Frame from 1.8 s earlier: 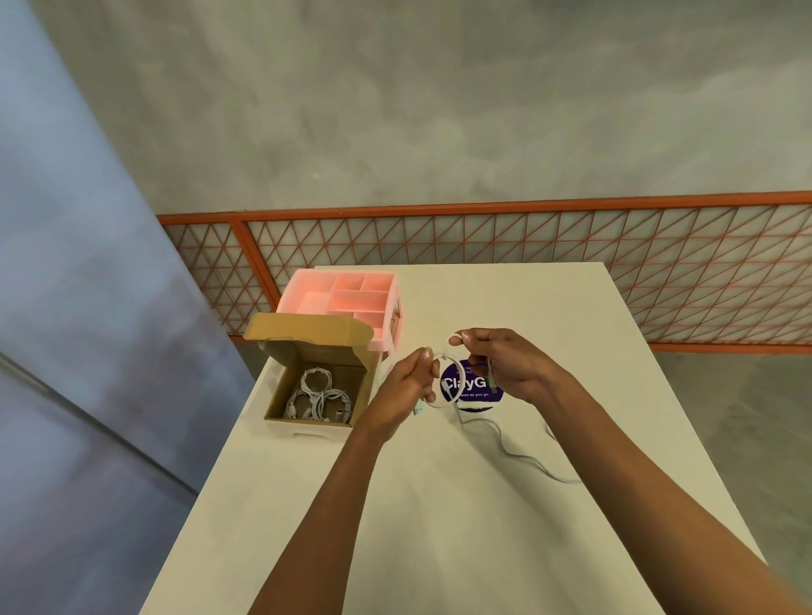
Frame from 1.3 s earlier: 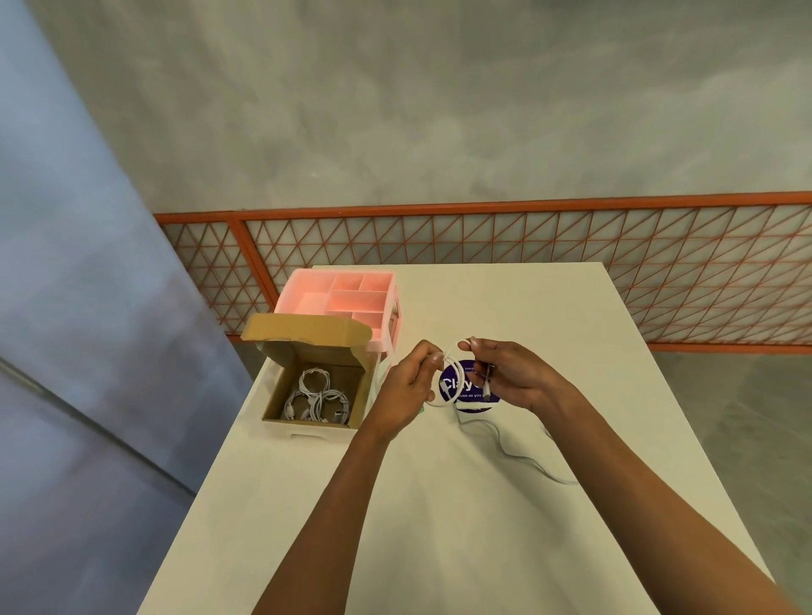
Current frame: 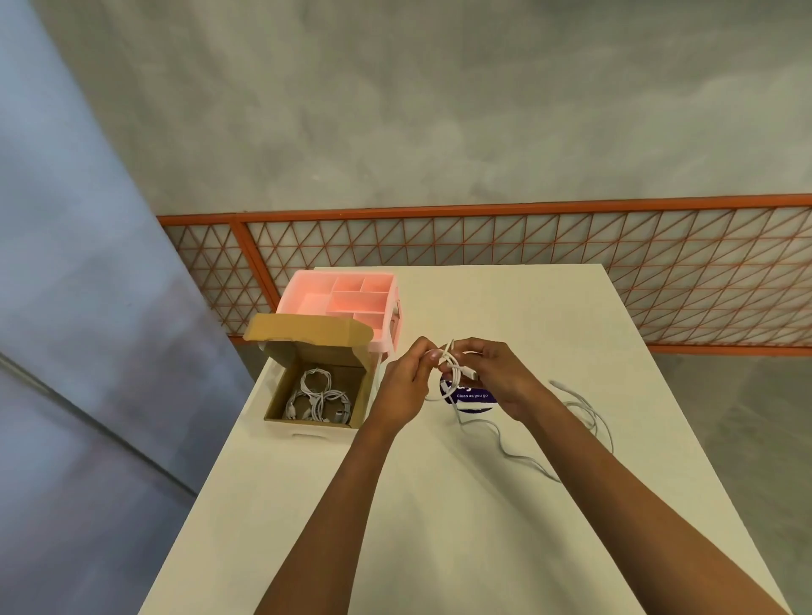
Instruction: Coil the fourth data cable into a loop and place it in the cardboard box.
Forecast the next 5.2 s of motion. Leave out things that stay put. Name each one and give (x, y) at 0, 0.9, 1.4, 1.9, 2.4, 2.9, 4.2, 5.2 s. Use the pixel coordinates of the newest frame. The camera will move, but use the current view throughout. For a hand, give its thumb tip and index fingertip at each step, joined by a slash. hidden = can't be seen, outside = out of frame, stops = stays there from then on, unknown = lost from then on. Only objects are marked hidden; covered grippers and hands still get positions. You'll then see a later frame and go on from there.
left hand: (435, 348)/(438, 363) (432, 354)/(432, 366) (429, 354)/(436, 365) (450, 362)/(442, 364) (445, 354)/(446, 354) (449, 356)/(451, 357) (433, 353)/(431, 357) (428, 336)/(435, 353)
right hand: (454, 352)/(441, 354) (459, 370)/(448, 380) (480, 348)/(470, 355) (483, 345)/(472, 352) (479, 351)/(468, 357) (474, 350)/(470, 346) (450, 358)/(447, 364) (468, 328)/(463, 335)

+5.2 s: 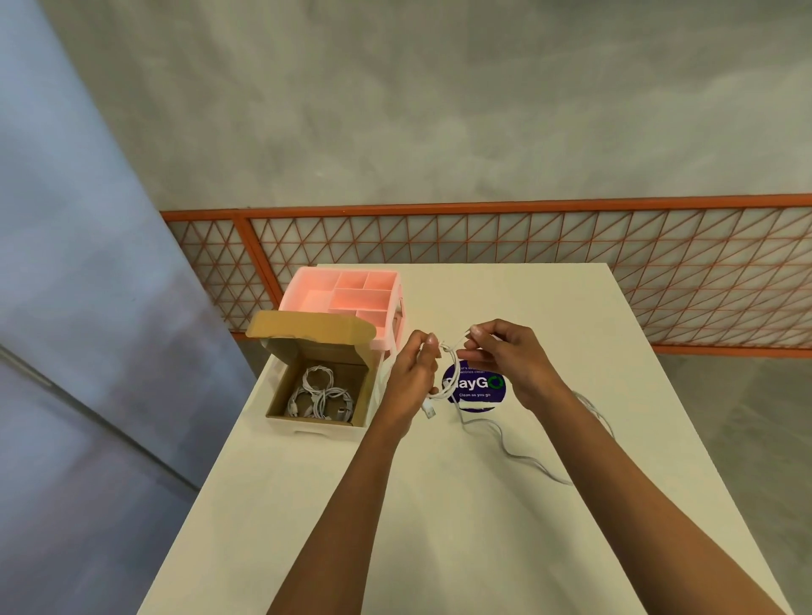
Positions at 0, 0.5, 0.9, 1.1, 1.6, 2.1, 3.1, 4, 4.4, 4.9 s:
white data cable: (445, 372) (448, 373) (445, 369) (443, 366) (445, 372) (438, 371) (437, 375) (431, 380) (395, 406) (331, 390)
left hand: (432, 335)/(439, 352) (434, 350)/(442, 360) (450, 348)/(449, 343) (448, 339)/(449, 335) (452, 348)/(455, 346) (445, 344)/(446, 343) (445, 348)/(445, 348) (413, 378)/(420, 368) (376, 402)/(378, 393) (318, 389)/(315, 380)
right hand: (472, 327)/(467, 334) (475, 334)/(469, 346) (474, 328)/(469, 341) (471, 334)/(464, 338) (469, 349)/(462, 347) (457, 353)/(445, 365) (453, 396)/(442, 387) (439, 392)/(443, 386) (409, 397)/(415, 397) (349, 383)/(338, 390)

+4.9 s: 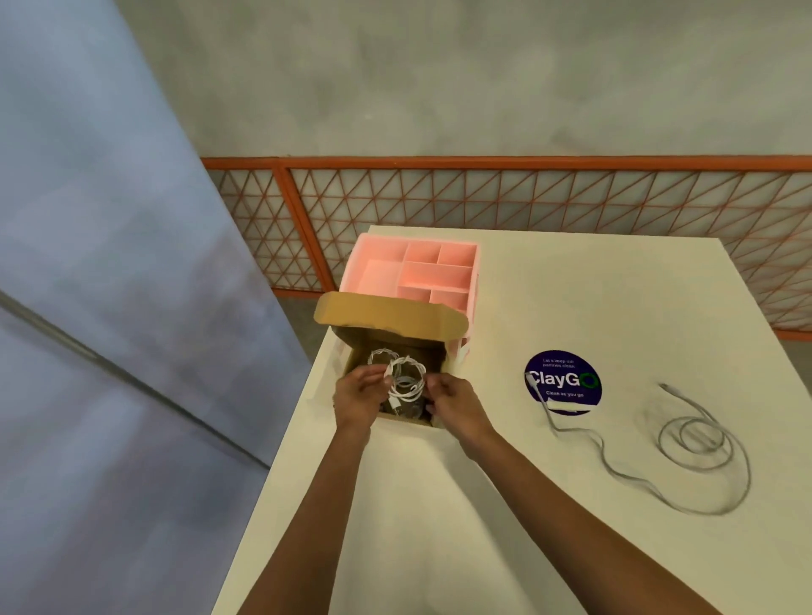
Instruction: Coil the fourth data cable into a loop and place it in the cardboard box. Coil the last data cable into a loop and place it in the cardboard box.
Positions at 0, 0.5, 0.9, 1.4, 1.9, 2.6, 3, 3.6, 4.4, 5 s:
light grey data cable: (685, 457) (685, 457) (685, 457) (685, 457) (678, 451) (681, 440) (673, 438) (636, 469) (610, 441) (593, 409)
left hand: (392, 381)/(387, 370) (392, 362)/(394, 357) (392, 366)/(396, 361) (515, 416)/(519, 413) (550, 441)/(555, 425) (571, 383)/(576, 413) (583, 361)/(599, 389) (544, 346)/(552, 344) (584, 378)/(628, 416) (609, 358)/(611, 393)
right hand: (429, 378)/(415, 384) (418, 358)/(414, 352) (415, 370)/(403, 367) (563, 405)/(547, 404) (584, 433)/(582, 421) (600, 356)/(607, 368) (604, 336)/(609, 355) (563, 421)/(576, 458) (609, 346)/(610, 371) (627, 342)/(611, 344)

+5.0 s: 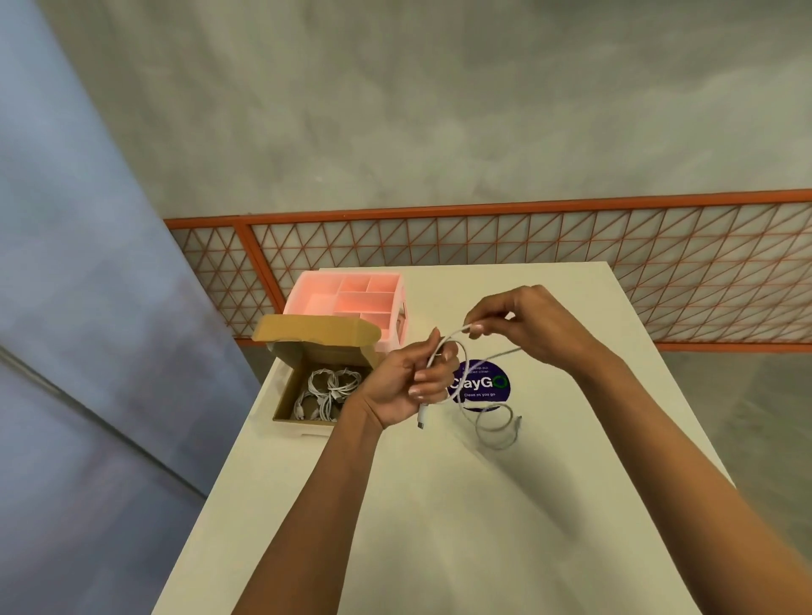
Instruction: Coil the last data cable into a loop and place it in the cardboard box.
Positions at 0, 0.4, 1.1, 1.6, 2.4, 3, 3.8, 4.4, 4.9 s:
light grey data cable: (472, 387) (467, 366) (505, 409) (465, 354) (466, 358) (467, 356) (466, 355) (462, 352) (469, 359)
left hand: (449, 331)/(453, 356) (410, 291)/(445, 285) (435, 317)/(443, 305) (453, 334)/(495, 346) (447, 323)/(447, 348) (444, 330)/(451, 350) (442, 323)/(439, 354) (430, 323)/(442, 344) (454, 330)/(462, 354)
right hand: (473, 323)/(463, 326) (472, 341)/(470, 366) (445, 350)/(459, 384) (468, 292)/(476, 297) (467, 331)/(472, 355) (460, 309)/(473, 343) (457, 304)/(470, 344) (454, 324)/(458, 342) (469, 287)/(469, 308)

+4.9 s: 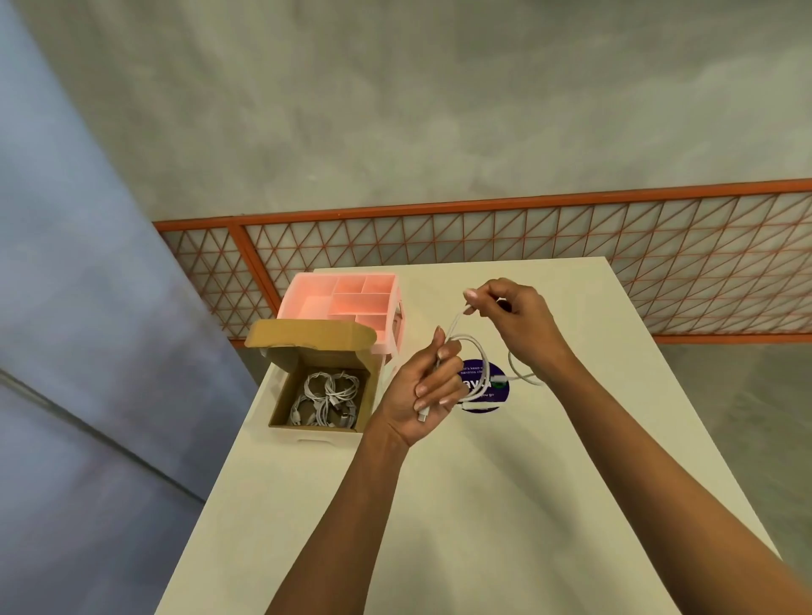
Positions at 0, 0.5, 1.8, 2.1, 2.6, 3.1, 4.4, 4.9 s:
light grey data cable: (466, 365) (415, 334) (443, 371) (443, 370) (453, 362) stops
left hand: (450, 334)/(458, 359) (408, 305)/(419, 288) (431, 345)/(441, 365) (429, 346)/(432, 373) (420, 332)/(435, 359) (429, 327)/(422, 359) (434, 334)/(420, 366) (437, 330)/(423, 363)
right hand: (465, 289)/(465, 310) (467, 376)/(469, 403) (467, 314)/(456, 359) (441, 345)/(439, 358) (456, 333)/(475, 360) (468, 333)/(458, 364) (511, 279)/(502, 294) (464, 329)/(465, 339)

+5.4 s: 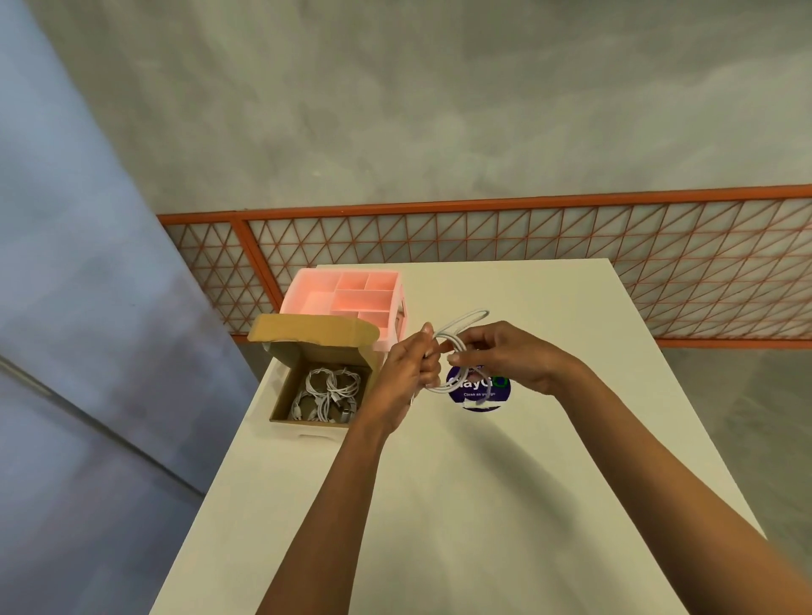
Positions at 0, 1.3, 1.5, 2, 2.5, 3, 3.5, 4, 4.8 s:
light grey data cable: (450, 359) (454, 378) (447, 379) (443, 371) (443, 372) (453, 370) (445, 361) (447, 363) (426, 358)
left hand: (431, 328)/(424, 358) (433, 358)/(437, 381) (429, 364)/(430, 388) (432, 330)/(420, 364) (427, 334)/(425, 367) (433, 348)/(432, 377) (419, 323)/(422, 360) (455, 346)/(450, 339) (429, 340)/(425, 334)
right hand: (448, 362)/(441, 357) (512, 299)/(496, 302) (509, 311)/(500, 307) (451, 376)/(467, 366) (452, 354)/(456, 359) (468, 344)/(468, 355) (462, 334)/(457, 347) (463, 347)/(463, 356) (500, 341)/(488, 341)

